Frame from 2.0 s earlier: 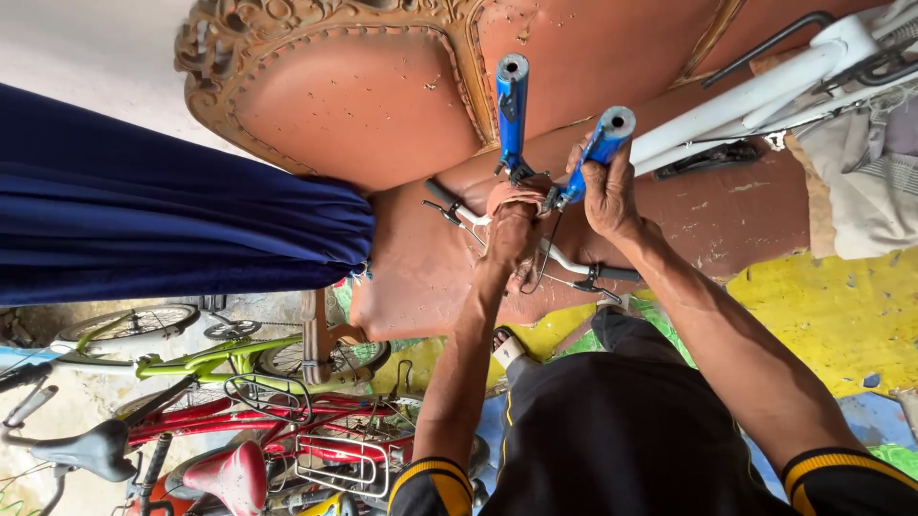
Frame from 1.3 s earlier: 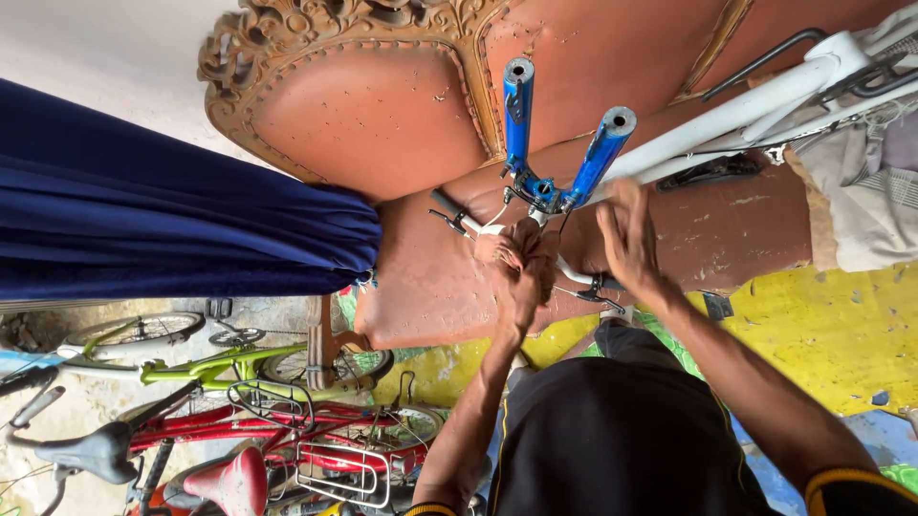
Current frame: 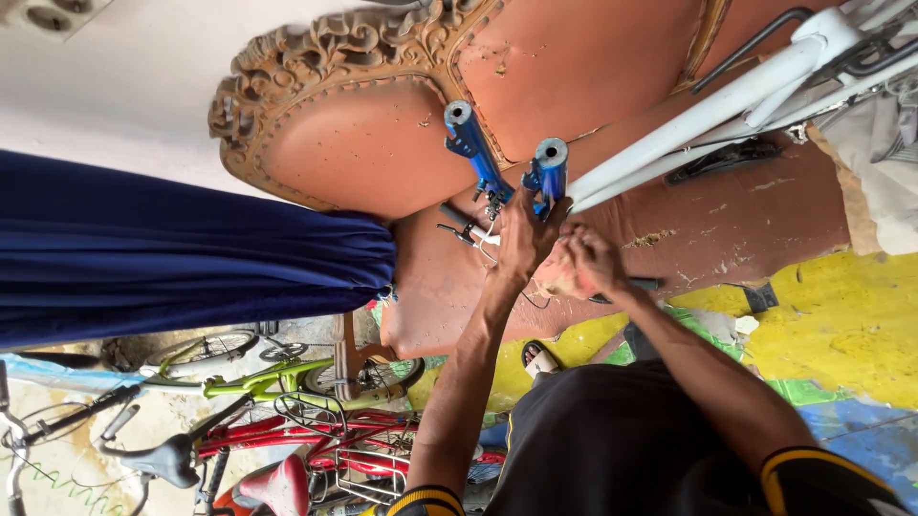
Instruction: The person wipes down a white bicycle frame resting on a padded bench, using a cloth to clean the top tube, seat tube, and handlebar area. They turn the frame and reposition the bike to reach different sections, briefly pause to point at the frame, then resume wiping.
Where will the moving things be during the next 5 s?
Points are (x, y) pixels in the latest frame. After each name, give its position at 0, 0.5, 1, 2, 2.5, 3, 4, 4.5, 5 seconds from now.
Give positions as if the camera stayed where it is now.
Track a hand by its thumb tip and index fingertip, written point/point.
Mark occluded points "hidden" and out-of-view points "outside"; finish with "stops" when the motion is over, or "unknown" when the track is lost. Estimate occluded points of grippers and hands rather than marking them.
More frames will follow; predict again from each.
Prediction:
white bicycle frame with blue fork: (688, 125) (668, 135) (701, 116) (692, 123) (697, 120) (691, 128) (680, 135) (712, 120) (697, 124)
pink patterned cloth: (564, 272) (683, 201) (680, 171) (568, 239) (583, 219) (579, 253) (539, 293) (550, 290) (553, 283)
left hand: (570, 196)/(545, 181) (572, 196)/(545, 184) (561, 198)/(546, 199) (483, 166)/(492, 166) (487, 162)/(495, 162) (488, 163)/(495, 161) (494, 194)/(478, 176) (512, 242)/(522, 243) (520, 197)/(535, 211)
right hand: (565, 229)/(559, 223) (753, 106)/(762, 87) (625, 145)/(624, 127) (583, 171)/(563, 193) (587, 148)/(574, 161) (590, 187)/(579, 188) (505, 243)/(514, 229) (579, 221)/(609, 182) (554, 181)/(567, 174)

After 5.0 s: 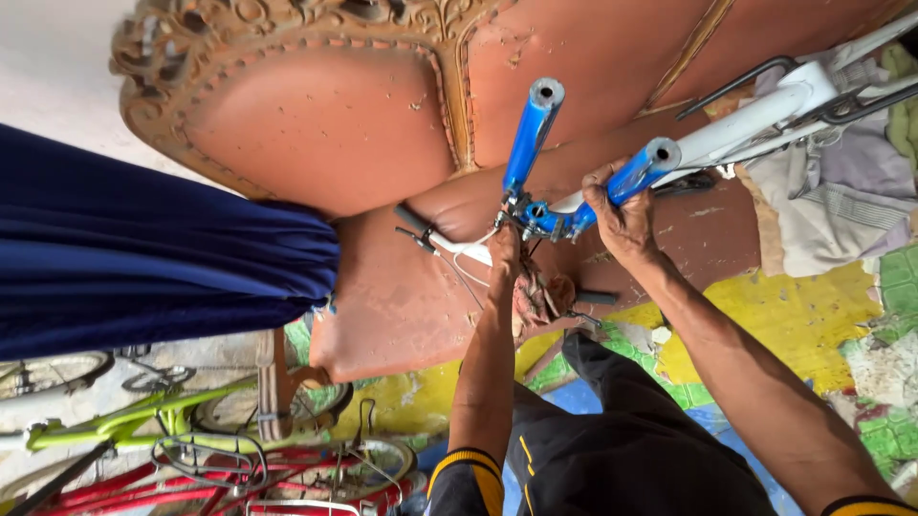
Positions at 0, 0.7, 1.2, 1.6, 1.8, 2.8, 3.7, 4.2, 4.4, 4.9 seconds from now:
white bicycle frame with blue fork: (710, 140) (706, 142) (705, 143) (704, 143) (704, 141) (695, 143) (680, 149) (667, 154) (664, 156) (679, 153)
pink patterned cloth: (538, 294) (542, 293) (539, 292) (545, 293) (535, 300) (538, 287) (526, 285) (533, 296) (536, 295) (590, 309)
left hand: (507, 200)/(520, 216) (554, 232)/(552, 235) (566, 241)/(558, 240) (507, 258)/(511, 241) (480, 264)/(470, 242) (502, 216)/(509, 219) (484, 222)/(476, 210) (504, 266)/(500, 271) (535, 284)/(529, 274) (580, 289)/(577, 290)
right hand: (582, 182)/(593, 176) (573, 183)/(588, 184) (567, 189)/(583, 187) (568, 187)/(583, 183) (571, 187)/(586, 186) (564, 179)/(580, 182) (552, 174)/(563, 179) (562, 196)/(584, 159) (560, 294)/(565, 259) (616, 278)/(636, 253)

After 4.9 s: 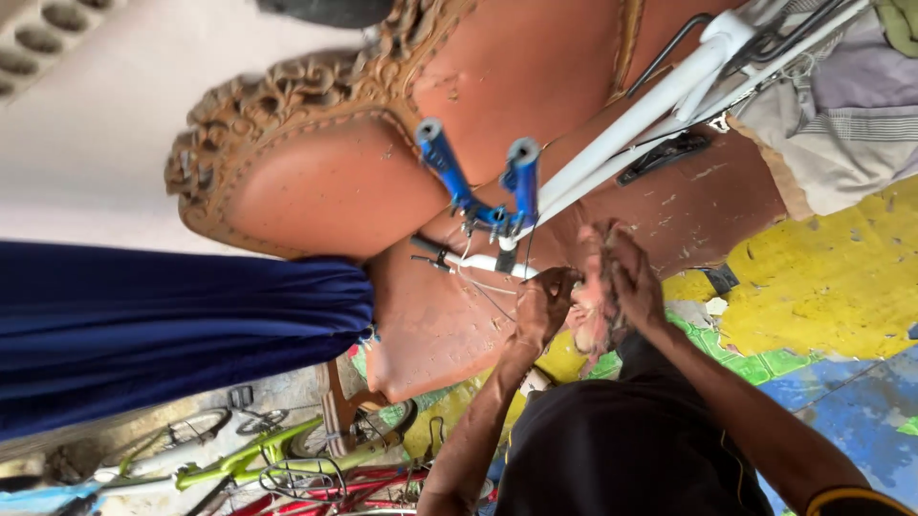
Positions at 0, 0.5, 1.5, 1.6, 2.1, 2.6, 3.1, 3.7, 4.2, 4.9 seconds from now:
white bicycle frame with blue fork: (624, 132) (634, 122) (631, 128) (626, 131) (631, 130) (626, 132) (624, 131) (625, 130) (631, 123) (633, 115)
pink patterned cloth: (594, 294) (648, 198) (665, 184) (667, 177) (697, 167) (708, 153) (704, 153) (602, 240) (695, 171) (662, 196)
left hand: (573, 278)/(575, 278) (564, 212)/(547, 181) (562, 221)/(542, 198) (565, 224)/(543, 201) (566, 223)/(543, 200) (561, 221)/(544, 196) (559, 217)/(548, 194) (555, 228)/(552, 187) (567, 217)/(558, 174) (571, 207)/(562, 159)
right hand: (611, 259)/(626, 231) (634, 156)/(651, 122) (651, 131)/(664, 99) (641, 133)/(655, 107) (722, 114)/(735, 85) (683, 103)/(696, 98) (639, 154)/(634, 135) (567, 239)/(557, 215) (710, 142)/(731, 136) (658, 175)/(673, 140)

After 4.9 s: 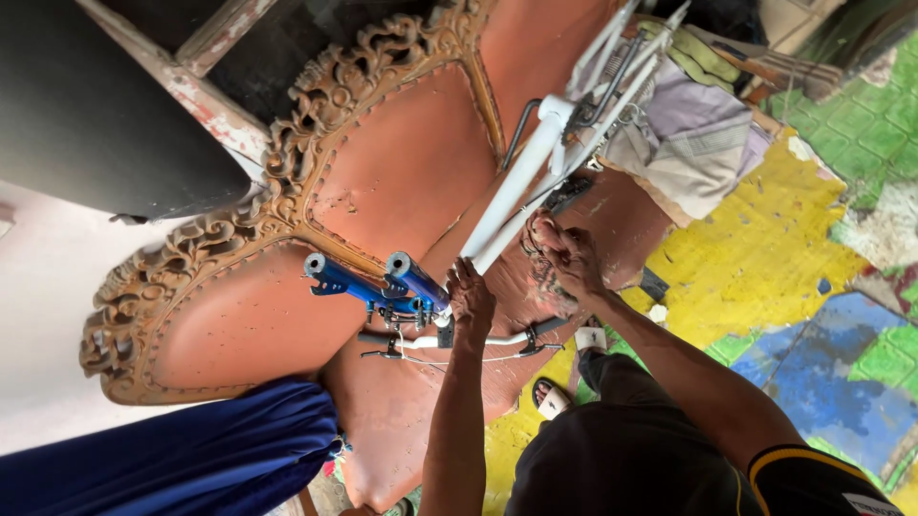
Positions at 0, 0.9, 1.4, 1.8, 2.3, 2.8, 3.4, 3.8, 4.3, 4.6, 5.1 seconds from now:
white bicycle frame with blue fork: (505, 198) (504, 207) (500, 210) (500, 210) (500, 210) (500, 210) (497, 211) (482, 232) (494, 214) (483, 229) (488, 226)
pink patterned cloth: (549, 258) (622, 256) (598, 245) (611, 270) (568, 273) (632, 285) (574, 228) (523, 198) (461, 292) (508, 256) (516, 206)
left hand: (481, 284)/(460, 245) (499, 280)/(467, 256) (616, 252)/(595, 248) (570, 244)/(555, 251) (599, 226)/(600, 219) (560, 226)/(569, 239) (526, 293)/(533, 300) (501, 346)/(508, 350) (488, 342)/(493, 345) (491, 348)/(495, 353) (498, 343)/(505, 349)
right hand: (540, 241)/(541, 212) (637, 202)/(615, 206) (610, 211)/(591, 210) (614, 210)/(605, 206) (615, 224)/(593, 209) (608, 243)/(601, 252) (584, 181)/(580, 166) (482, 221)/(470, 212) (433, 301)/(410, 296) (497, 213)/(469, 208) (501, 180)/(496, 189)

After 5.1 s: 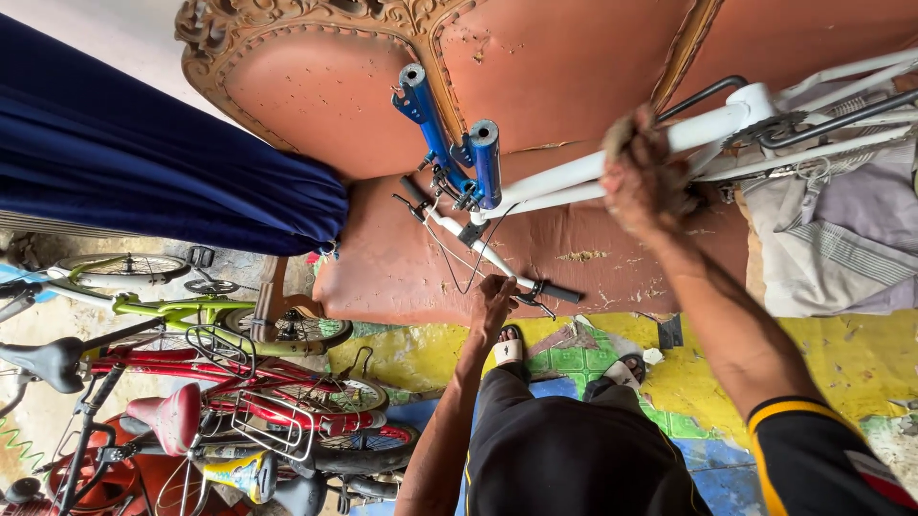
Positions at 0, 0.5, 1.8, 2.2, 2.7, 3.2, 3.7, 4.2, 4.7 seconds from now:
white bicycle frame with blue fork: (591, 168) (612, 157) (583, 169) (601, 165) stops
pink patterned cloth: (638, 165) (545, 233) (814, 193) (827, 195) (846, 148) (802, 154) (791, 160) (793, 158) (836, 152)
left hand: (516, 271)/(516, 280) (529, 271)/(520, 272) (672, 157)/(649, 118) (648, 155)/(645, 127) (647, 159)/(643, 129) stops
right hand: (646, 129)/(635, 133) (566, 209)/(563, 187) (807, 144)/(829, 129) (867, 136)/(893, 90) (826, 101)/(832, 78) (777, 110)/(774, 104) (772, 107)/(778, 109) (776, 122)/(796, 100) (858, 76)/(869, 53)

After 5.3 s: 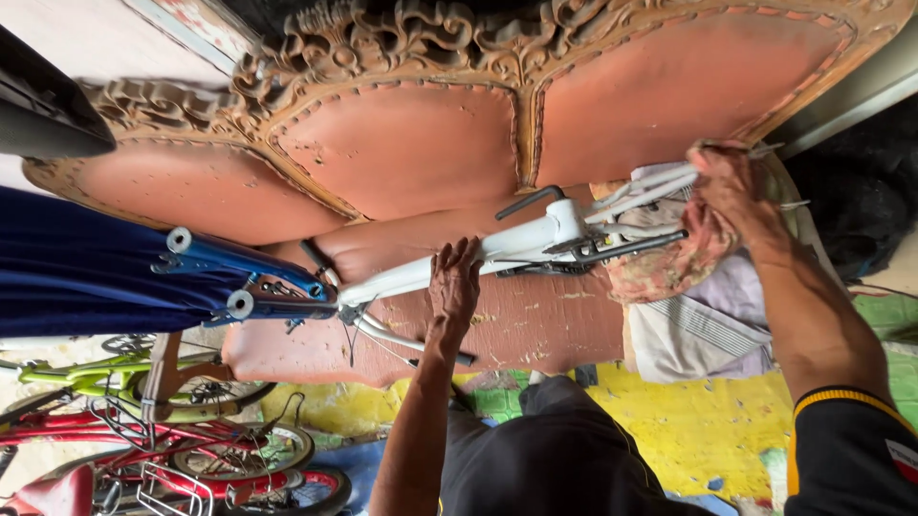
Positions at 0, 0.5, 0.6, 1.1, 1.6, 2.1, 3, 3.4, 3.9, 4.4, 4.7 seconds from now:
pink patterned cloth: (677, 247) (640, 260) (639, 262) (623, 314) (538, 233) (514, 274) (530, 268) (531, 251) (492, 283) (618, 318) (657, 323)
right hand: (703, 172)/(698, 159) (618, 203)/(611, 186) (616, 205)/(616, 188) (622, 312)/(633, 315) (519, 256)/(534, 204) (500, 262)/(485, 236) (529, 231)/(583, 206) (542, 234)/(553, 188) (479, 283)/(474, 256) (668, 280)/(680, 234) (616, 267)/(613, 276)

